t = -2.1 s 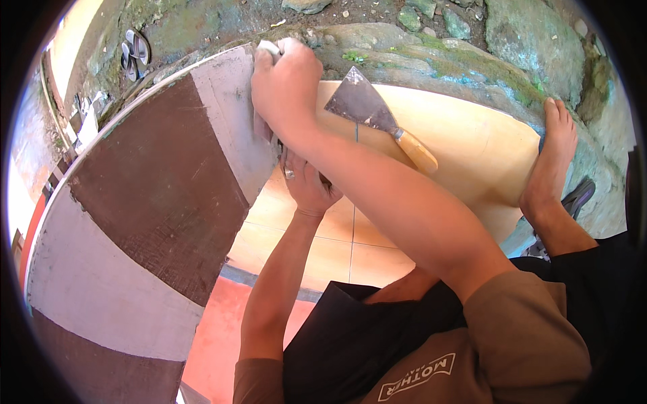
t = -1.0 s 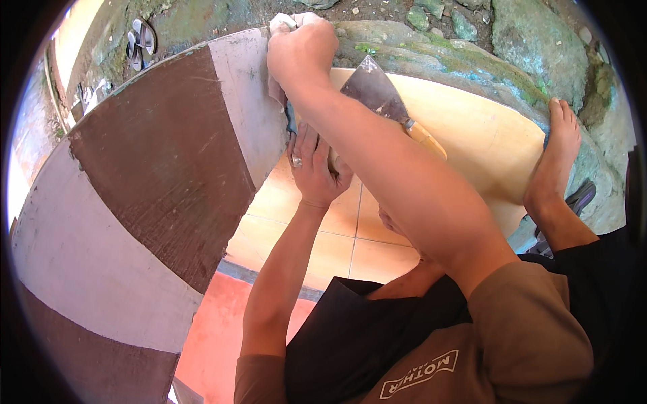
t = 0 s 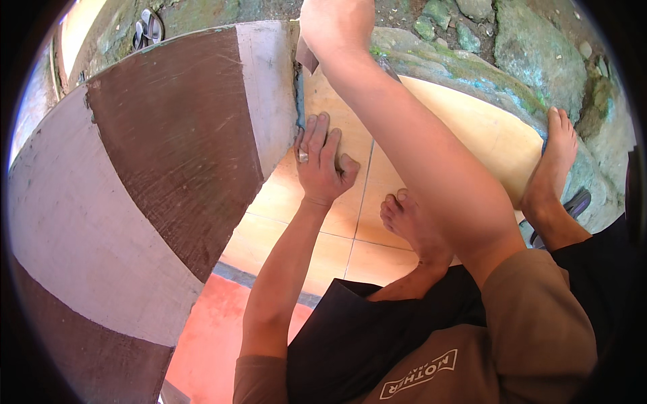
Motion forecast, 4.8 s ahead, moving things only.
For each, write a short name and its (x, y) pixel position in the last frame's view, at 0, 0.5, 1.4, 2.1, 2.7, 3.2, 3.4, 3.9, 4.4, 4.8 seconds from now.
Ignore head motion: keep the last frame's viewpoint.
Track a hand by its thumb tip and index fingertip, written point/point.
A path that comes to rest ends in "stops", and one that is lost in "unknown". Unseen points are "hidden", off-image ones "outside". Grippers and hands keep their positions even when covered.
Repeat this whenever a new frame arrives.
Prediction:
folded brown sandpaper: (305, 53) (289, 140) (297, 136) (296, 93) (285, 100) (287, 99) (283, 114) (278, 115) (286, 92) (282, 92)
left hand: (343, 152)/(337, 129) (346, 154)/(338, 150) (355, 152)/(331, 133) (356, 165)/(336, 141) (350, 172)/(332, 144) (357, 161)/(329, 133) (353, 163)/(332, 135) (349, 166)/(333, 138) (354, 162)/(336, 136) (348, 161)/(326, 136)
right hand: outside (285, 99)/(305, 95) (305, 98)/(317, 108) (295, 115)/(299, 112) (281, 119)/(286, 122) (281, 91)/(299, 70) (276, 121)/(290, 99) (277, 120)/(286, 98) (289, 79)/(295, 65) (286, 74)/(284, 94)

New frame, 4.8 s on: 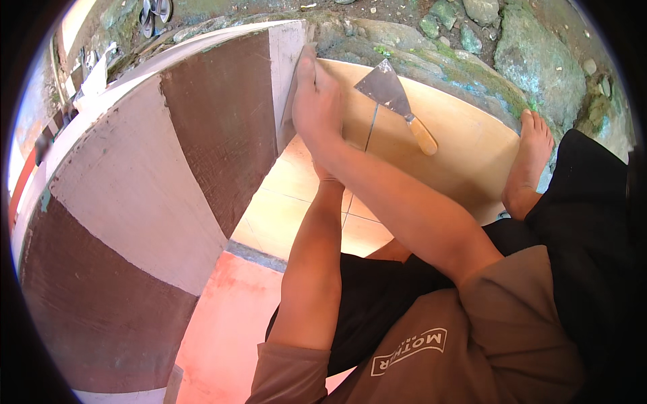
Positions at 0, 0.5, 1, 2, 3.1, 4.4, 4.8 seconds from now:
folded brown sandpaper: (295, 83) (291, 88) (283, 97) (294, 78) (277, 107) (303, 68) hidden
left hand: (346, 145)/(327, 121) (353, 141)/(332, 120) (356, 142)/(334, 118) (349, 146)/(330, 123) (351, 143)/(334, 120) (363, 131)/(343, 104) (374, 130)/(346, 96)
right hand: (301, 69)/(296, 84) (306, 66)/(302, 65) (291, 75)/(289, 76) (292, 71)/(294, 63) (292, 80)/(295, 73) (306, 46)/(307, 39) (303, 51)/(307, 52)

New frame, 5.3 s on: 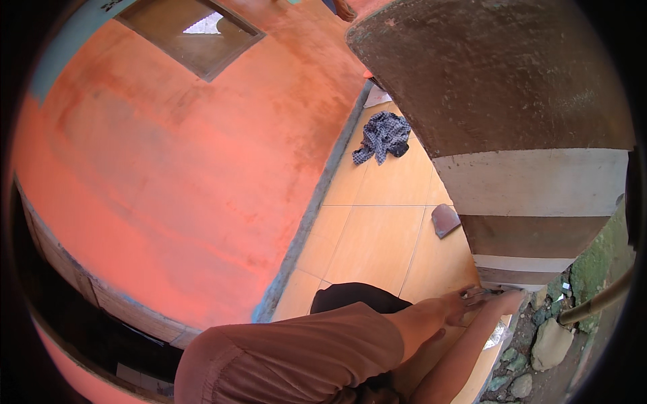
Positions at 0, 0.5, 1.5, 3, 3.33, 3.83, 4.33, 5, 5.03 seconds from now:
folded brown sandpaper: hidden hidden (500, 283) (514, 289) (520, 290) (523, 288) (507, 282) stops
left hand: (466, 323)/(488, 302) (468, 326)/(488, 307) (454, 309)/(465, 291) (450, 312)/(467, 294) stops
right hand: (528, 289)/(520, 287) (531, 294)/(524, 291) (511, 289)/(512, 285) (513, 292)/(521, 289) (514, 293)/(521, 289) (519, 292)/(521, 286) (522, 289)/(522, 284) (524, 298)/(519, 287) (525, 299)/(520, 288)

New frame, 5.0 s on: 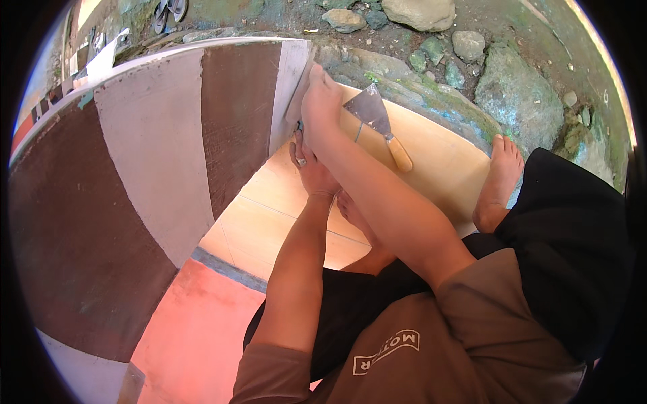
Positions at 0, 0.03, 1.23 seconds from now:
right hand: (321, 63)/(307, 68) (323, 60)/(308, 67) (309, 63)/(302, 81)

